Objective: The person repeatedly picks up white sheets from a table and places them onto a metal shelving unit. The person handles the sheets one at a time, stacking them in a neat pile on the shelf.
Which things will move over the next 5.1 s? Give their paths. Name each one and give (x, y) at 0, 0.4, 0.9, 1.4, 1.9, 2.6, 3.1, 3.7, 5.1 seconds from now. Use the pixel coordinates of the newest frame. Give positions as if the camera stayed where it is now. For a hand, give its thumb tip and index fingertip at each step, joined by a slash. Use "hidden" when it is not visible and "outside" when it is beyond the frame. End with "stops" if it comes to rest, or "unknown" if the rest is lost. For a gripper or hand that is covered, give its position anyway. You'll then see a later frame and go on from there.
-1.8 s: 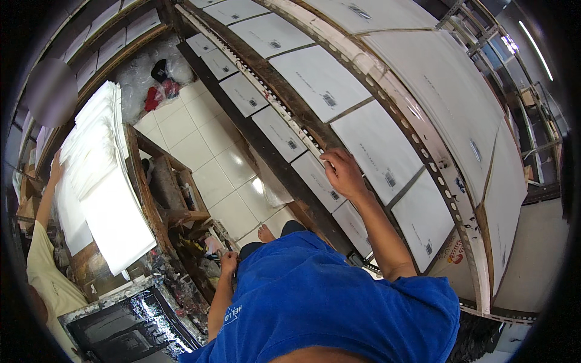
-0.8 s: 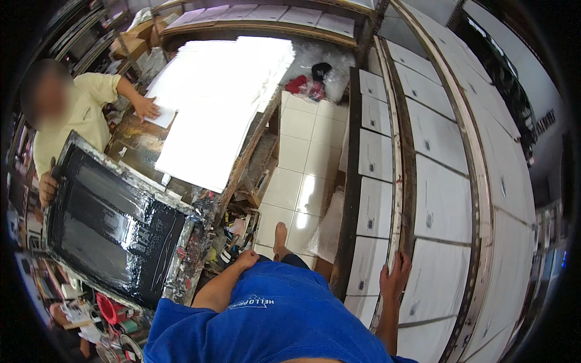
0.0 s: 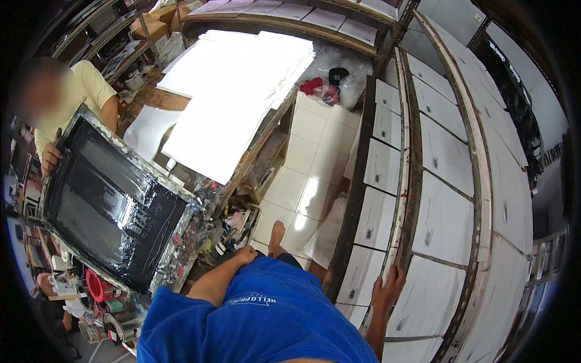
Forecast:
left hand: (256, 253)/(253, 253) (257, 255)/(254, 254) (257, 255)/(254, 254) (255, 254)/(252, 254) (241, 248)/(241, 250) (247, 252)/(244, 253) (254, 259)/(250, 259) (265, 254)/(261, 254) (283, 216)/(281, 217)
right hand: (382, 280)/(394, 268) (382, 281)/(394, 268) (383, 280)/(394, 268) (381, 281)/(394, 269) (378, 278)/(390, 266) (379, 278)/(390, 266) (384, 281)/(396, 266) (383, 281)/(394, 267) (394, 232)/(399, 222)

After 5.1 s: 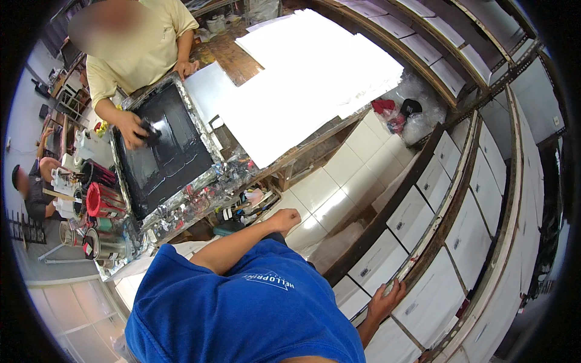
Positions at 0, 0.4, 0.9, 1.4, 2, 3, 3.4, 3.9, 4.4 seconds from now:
white plastic sheet: (209, 91) (209, 91) (209, 91) (209, 91) (238, 114) (321, 155) (368, 240) (356, 334) (363, 354)
left hand: (299, 220)/(297, 219) (311, 206)/(309, 206) (327, 194)/(323, 194) (328, 146)/(326, 143) (311, 88)/(294, 84) (342, 186)/(344, 181) (355, 271)/(362, 269) (314, 249)/(315, 245) (245, 231)/(242, 231)
right hand: (386, 287)/(397, 280) (384, 285)/(394, 279) (386, 288)/(393, 285) (385, 286)/(392, 284) (385, 286)/(392, 284) (376, 234)/(389, 224) (371, 268)/(374, 261) outside outside

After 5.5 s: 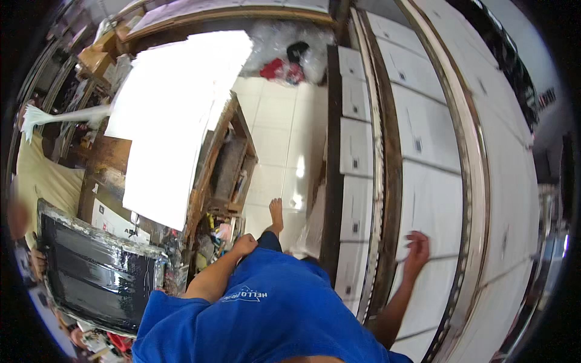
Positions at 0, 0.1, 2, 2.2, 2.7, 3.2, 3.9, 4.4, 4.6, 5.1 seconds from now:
left hand: (254, 247)/(251, 248) (258, 240)/(254, 240) (262, 11)/(261, 16) (235, 7)/(235, 11) (191, 27)/(190, 34) (170, 54)/(174, 61) (169, 61)/(169, 66) (167, 61)/(168, 65) (167, 63)/(167, 66) (161, 74)/(163, 77)
right hand: (425, 242)/(423, 238) (403, 226)/(399, 223) (276, 39)/(276, 41) (247, 25)/(247, 28) (154, 37)/(153, 41) (120, 103)/(122, 104) (125, 115)/(127, 119) (125, 110)/(126, 111) (124, 113)/(125, 113) (121, 131)/(122, 131)

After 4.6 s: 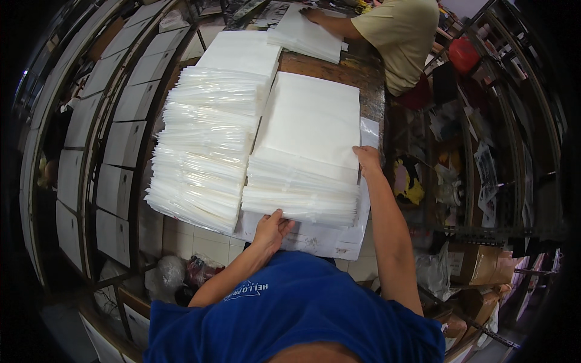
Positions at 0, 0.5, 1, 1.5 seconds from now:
smaller stack of white plastic sheets: (307, 150) (308, 132) (305, 125) (288, 128)
left hand: (280, 209)/(285, 211) (282, 185)/(284, 187) (289, 179)/(292, 183) (288, 222)/(299, 225)
right hand: (352, 147)/(354, 152) (353, 131)/(355, 135) (360, 127)/(361, 128) (392, 162)/(390, 165)

